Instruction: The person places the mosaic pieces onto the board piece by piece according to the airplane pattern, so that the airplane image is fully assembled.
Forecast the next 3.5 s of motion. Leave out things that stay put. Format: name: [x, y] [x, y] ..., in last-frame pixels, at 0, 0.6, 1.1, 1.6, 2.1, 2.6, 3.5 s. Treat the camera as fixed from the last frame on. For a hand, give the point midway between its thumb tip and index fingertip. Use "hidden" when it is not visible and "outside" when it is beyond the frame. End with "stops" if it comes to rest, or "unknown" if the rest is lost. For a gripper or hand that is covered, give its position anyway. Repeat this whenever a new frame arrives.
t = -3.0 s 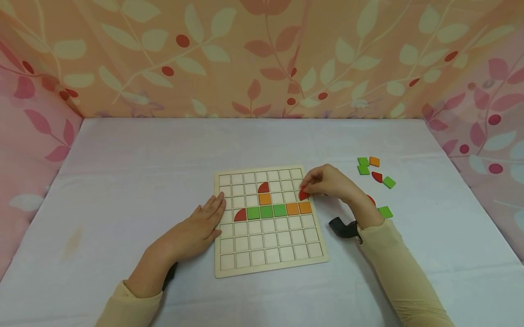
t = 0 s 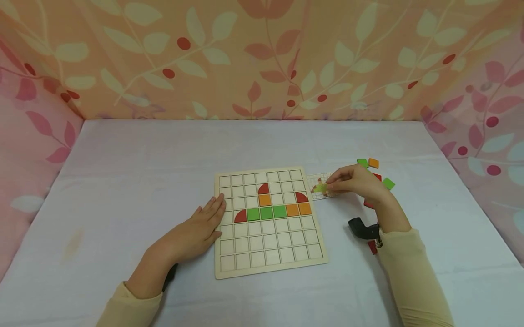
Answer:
red quarter-circle tile: [377, 177] [377, 177] [377, 177] [377, 177] [376, 177] [377, 179] [336, 177]
right hand: [327, 187] [360, 188] [372, 188] [384, 185] [378, 176] [376, 179] [338, 175]

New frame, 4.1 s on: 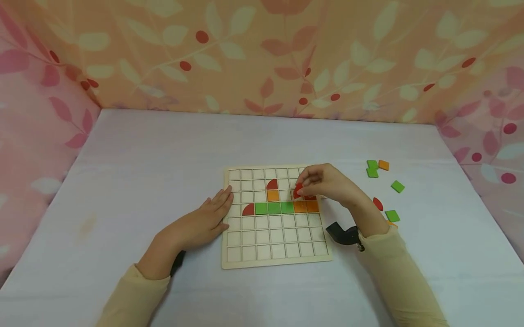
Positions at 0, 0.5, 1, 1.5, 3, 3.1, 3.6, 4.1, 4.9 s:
red quarter-circle tile: hidden [251, 209] [236, 223] stops

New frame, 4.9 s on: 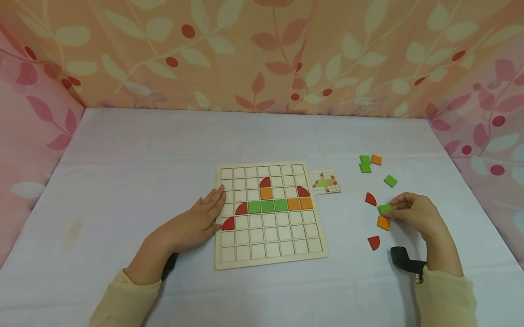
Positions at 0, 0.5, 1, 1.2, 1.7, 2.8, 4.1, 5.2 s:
green square tile: [385, 209] [380, 204] [369, 199] [360, 200] [338, 201] [272, 213] [246, 223] [241, 224]
right hand: [387, 210] [383, 204] [372, 200] [364, 200] [341, 201] [274, 212] [247, 222] [256, 218]

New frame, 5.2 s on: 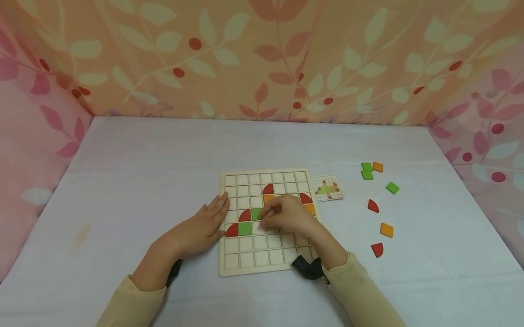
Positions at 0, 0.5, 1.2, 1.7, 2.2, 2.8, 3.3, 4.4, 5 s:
green square tile: [392, 188] [392, 188] [392, 188] [392, 188] [391, 188] [388, 188] [382, 186] [330, 187] [296, 202]
right hand: [259, 223] [314, 192] [370, 178] [396, 185] [397, 185] [392, 189] [385, 183] [335, 186] [297, 201]

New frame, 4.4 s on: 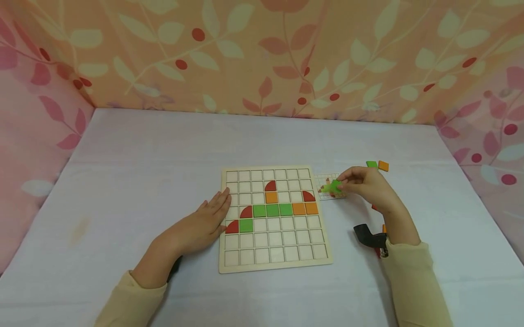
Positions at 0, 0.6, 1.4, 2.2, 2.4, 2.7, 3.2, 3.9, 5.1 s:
green square tile: [334, 186] [300, 201] [265, 222] [261, 224] stops
right hand: [339, 185] [300, 199] [267, 219] [260, 225] [261, 223] [271, 214] [306, 191] [355, 174] [373, 172]

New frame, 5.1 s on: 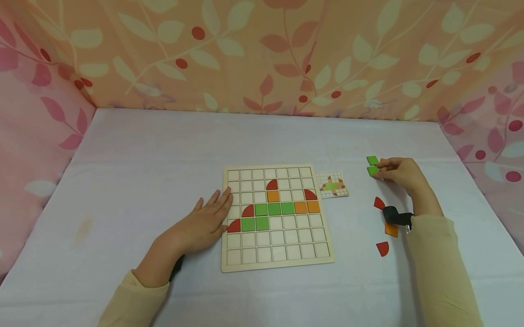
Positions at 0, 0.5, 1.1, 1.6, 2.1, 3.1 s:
green square tile: [373, 170] [374, 171] [371, 172] [358, 166] [341, 171] [298, 203]
right hand: [376, 170] [377, 172] [373, 172] [361, 167] [342, 172] [298, 205]

